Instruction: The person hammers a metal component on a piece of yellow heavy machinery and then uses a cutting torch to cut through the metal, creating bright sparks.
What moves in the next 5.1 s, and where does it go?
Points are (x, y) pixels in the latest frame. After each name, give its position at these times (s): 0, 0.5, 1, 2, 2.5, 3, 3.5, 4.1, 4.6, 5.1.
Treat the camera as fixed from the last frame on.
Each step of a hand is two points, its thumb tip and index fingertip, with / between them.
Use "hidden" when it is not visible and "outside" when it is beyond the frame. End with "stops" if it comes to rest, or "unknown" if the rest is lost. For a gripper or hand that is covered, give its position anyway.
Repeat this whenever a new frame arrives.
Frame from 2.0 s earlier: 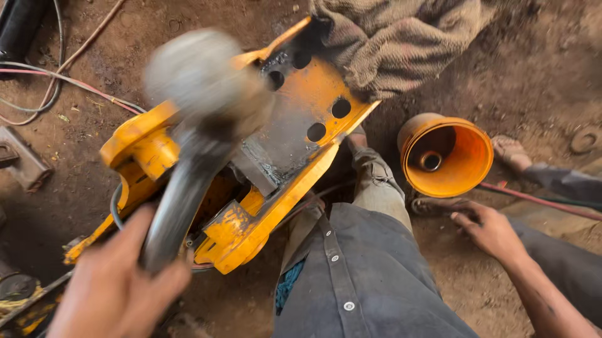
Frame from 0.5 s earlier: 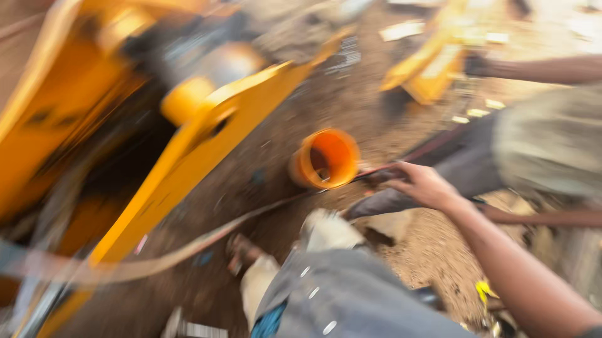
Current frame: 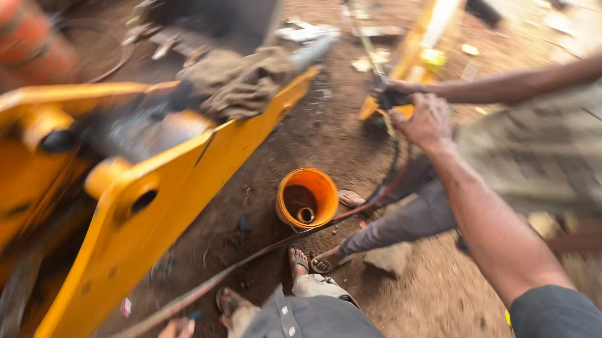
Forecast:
brass cutting torch with hoses: (384, 89) (362, 94) (351, 104) (199, 242) (186, 180) (187, 176) (190, 180) (185, 179) (184, 179) (180, 175)
left hand: (199, 298)/(193, 300) (291, 274)/(280, 273) (370, 241)/(343, 209) outside (188, 257)/(189, 247) (183, 255)/(203, 257) (207, 247)/(213, 238) (208, 246)/(201, 236) (211, 253)/(204, 240) (186, 246)/(180, 238)
right hand: (391, 114)/(410, 97) (350, 95)/(368, 90) (340, 102)/(362, 114) (190, 259)/(178, 243) (180, 190)/(166, 199) (181, 185)/(166, 197) (181, 182)/(165, 196) (176, 184)/(163, 197) stops

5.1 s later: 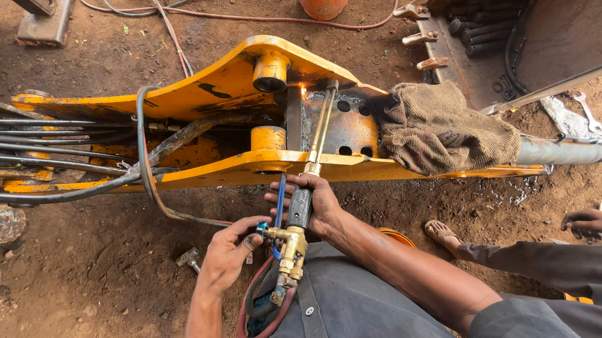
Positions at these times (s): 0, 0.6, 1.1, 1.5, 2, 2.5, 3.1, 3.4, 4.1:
brass cutting torch with hoses: (307, 182) (306, 180) (305, 173) stops
left hand: (259, 238)/(265, 220) (259, 228)/(263, 228) (289, 283)/(280, 263) (301, 273)/(290, 272) (301, 279)/(292, 268) (299, 281)/(288, 268) (296, 281)/(287, 266) (298, 280)/(287, 266) (298, 286)/(290, 272)
right hand: (298, 178)/(286, 176) (297, 176)/(284, 178) (297, 168)/(288, 172) (299, 161)/(286, 166) (299, 163)/(288, 168) (295, 166)/(283, 170) stops

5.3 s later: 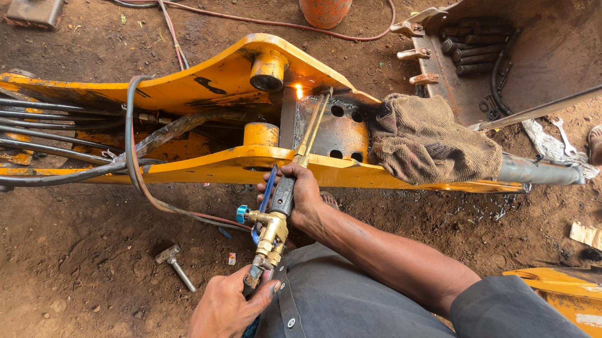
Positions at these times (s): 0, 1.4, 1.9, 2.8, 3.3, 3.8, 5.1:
brass cutting torch with hoses: (293, 172) hidden hidden (304, 174) (307, 173) (301, 176) (300, 179)

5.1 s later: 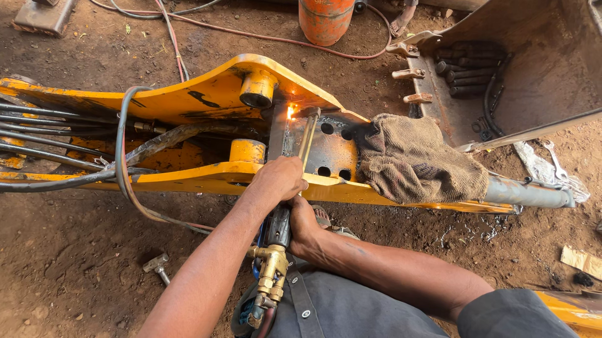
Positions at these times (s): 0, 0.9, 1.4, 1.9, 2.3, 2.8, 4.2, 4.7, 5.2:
brass cutting torch with hoses: (288, 194) (289, 196) (290, 198) (303, 209) (309, 206) (301, 223) (296, 207) (294, 199) (292, 199)
left hand: (302, 186)/(292, 179) (305, 189)/(294, 181) (306, 192)/(295, 182) (275, 185)/(267, 183) (256, 266)/(271, 263) (245, 271)/(258, 275) (248, 268)/(256, 246) (247, 261)/(253, 239) (298, 197)/(276, 196)
right hand: (284, 193)/(268, 199) (286, 196)/(271, 202) (286, 198)/(270, 202) (295, 206)/(275, 202) (301, 211)/(278, 191) (292, 222)/(271, 212) (306, 195)/(275, 203) (298, 189)/(272, 200) (298, 185)/(277, 191)

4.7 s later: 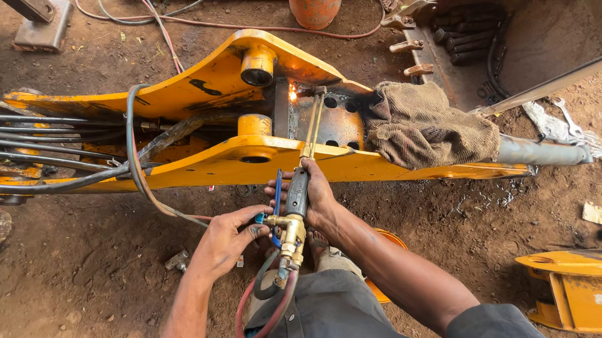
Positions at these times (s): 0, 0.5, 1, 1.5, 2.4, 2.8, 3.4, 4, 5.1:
brass cutting torch with hoses: (304, 167) (302, 168) (313, 165) (354, 177) (342, 180) stops
left hand: (265, 227)/(268, 208) (307, 162)/(286, 165) (327, 155)/(314, 162) (360, 167)/(350, 172) (346, 174)/(339, 177) (347, 173)/(340, 177) stops
right hand: (307, 160)/(282, 173) (306, 156)/(287, 164) (318, 153)/(298, 169) (355, 166)/(337, 184) (342, 169)/(328, 180) (343, 169)/(329, 180) (344, 170)/(332, 179) stops

